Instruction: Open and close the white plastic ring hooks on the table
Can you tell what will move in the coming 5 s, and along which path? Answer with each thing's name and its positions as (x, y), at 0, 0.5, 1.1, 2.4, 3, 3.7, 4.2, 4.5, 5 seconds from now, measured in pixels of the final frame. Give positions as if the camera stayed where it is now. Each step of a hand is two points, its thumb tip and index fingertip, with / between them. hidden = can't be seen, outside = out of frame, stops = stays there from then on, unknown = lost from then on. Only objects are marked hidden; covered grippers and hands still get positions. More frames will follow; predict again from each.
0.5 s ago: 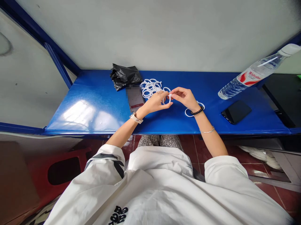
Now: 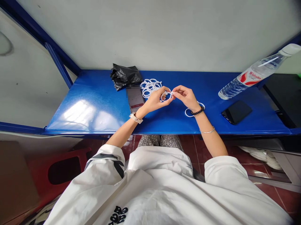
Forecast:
left hand: (172, 99)/(169, 94) (168, 98)/(167, 97) (168, 100)/(165, 99) (170, 102)/(164, 101) (170, 102)/(163, 101) (170, 102)/(163, 101) (170, 100)/(164, 101) (171, 99)/(165, 100) (172, 100)/(168, 95)
right hand: (171, 93)/(172, 94) (168, 97)/(170, 98) (169, 99)/(171, 100) (170, 100)/(172, 103) (170, 101)/(172, 103) (170, 100)/(172, 103) (169, 99)/(171, 102) (170, 98)/(171, 101) (170, 93)/(173, 96)

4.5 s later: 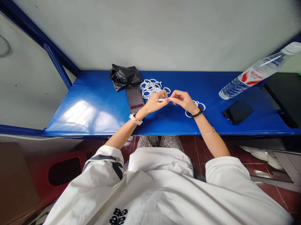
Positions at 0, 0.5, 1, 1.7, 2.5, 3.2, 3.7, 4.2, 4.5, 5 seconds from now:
left hand: (171, 99)/(165, 100) (172, 101)/(168, 96) (171, 102)/(170, 95) (168, 95)/(165, 98) (169, 92)/(157, 98) (171, 94)/(158, 99) (168, 93)/(164, 96) (172, 98)/(171, 93) (168, 100)/(170, 92) (163, 97)/(165, 90)
right hand: (170, 99)/(171, 101) (170, 94)/(173, 97) (166, 97)/(171, 98) (167, 100)/(169, 102) (167, 101)/(165, 108) (167, 104)/(166, 108) (166, 101)/(173, 104) (169, 99)/(177, 103) (169, 101)/(174, 103) (171, 98)/(171, 101)

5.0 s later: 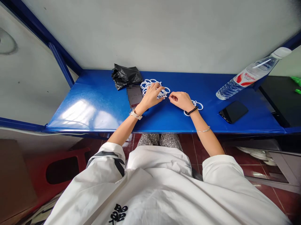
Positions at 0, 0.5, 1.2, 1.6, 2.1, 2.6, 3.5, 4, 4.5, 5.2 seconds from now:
white plastic ring hook: (191, 103) (191, 103) (174, 99) (174, 97) (172, 97) (170, 100) (170, 99) (171, 98) (167, 99) (168, 100)
left hand: (162, 97)/(165, 90) (159, 93)/(160, 84) (163, 95)/(164, 88) (171, 100)/(169, 98) (170, 100)/(166, 99) (166, 96)/(167, 98) (167, 96)/(168, 97) (167, 95)/(166, 96) (168, 96)/(167, 98) (170, 97)/(167, 101)
right hand: (170, 98)/(170, 101) (193, 97)/(190, 96) (176, 97)/(175, 96) (175, 94)/(173, 94) (173, 94)/(172, 95) (170, 96)/(170, 99) (169, 97)/(168, 98) (169, 95)/(169, 98) (169, 98)/(171, 103) (169, 97)/(171, 104)

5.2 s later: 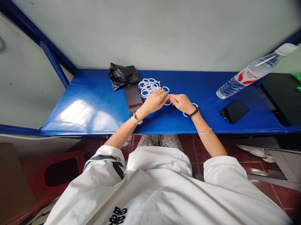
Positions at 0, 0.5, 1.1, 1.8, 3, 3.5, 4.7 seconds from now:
right hand: (168, 97)/(170, 104) (167, 99)/(169, 103) (167, 99)/(168, 100) (168, 97)/(170, 97) (169, 97)/(170, 98) stops

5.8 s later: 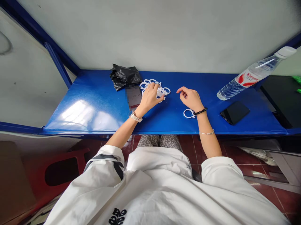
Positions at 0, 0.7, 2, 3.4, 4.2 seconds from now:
white plastic ring hook: hidden (194, 109) (173, 96) (168, 101) (167, 102)
left hand: (164, 95)/(160, 89) (161, 92)/(157, 86) (173, 97)/(168, 100) (167, 100)/(165, 103) (170, 97)/(167, 102)
right hand: (180, 95)/(176, 94) (192, 105)/(189, 102) (173, 93)/(176, 93) (168, 100)/(169, 101) (169, 100)/(167, 100)

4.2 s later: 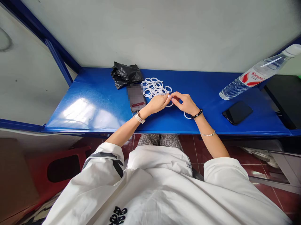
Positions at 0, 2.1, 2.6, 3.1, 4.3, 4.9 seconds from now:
white plastic ring hook: (169, 101) (168, 96) (167, 94) stops
left hand: (172, 96)/(169, 101) (170, 91)/(172, 94) (170, 94)/(173, 91) (170, 89)/(171, 95) (166, 95)/(167, 95) (169, 99)/(172, 88)

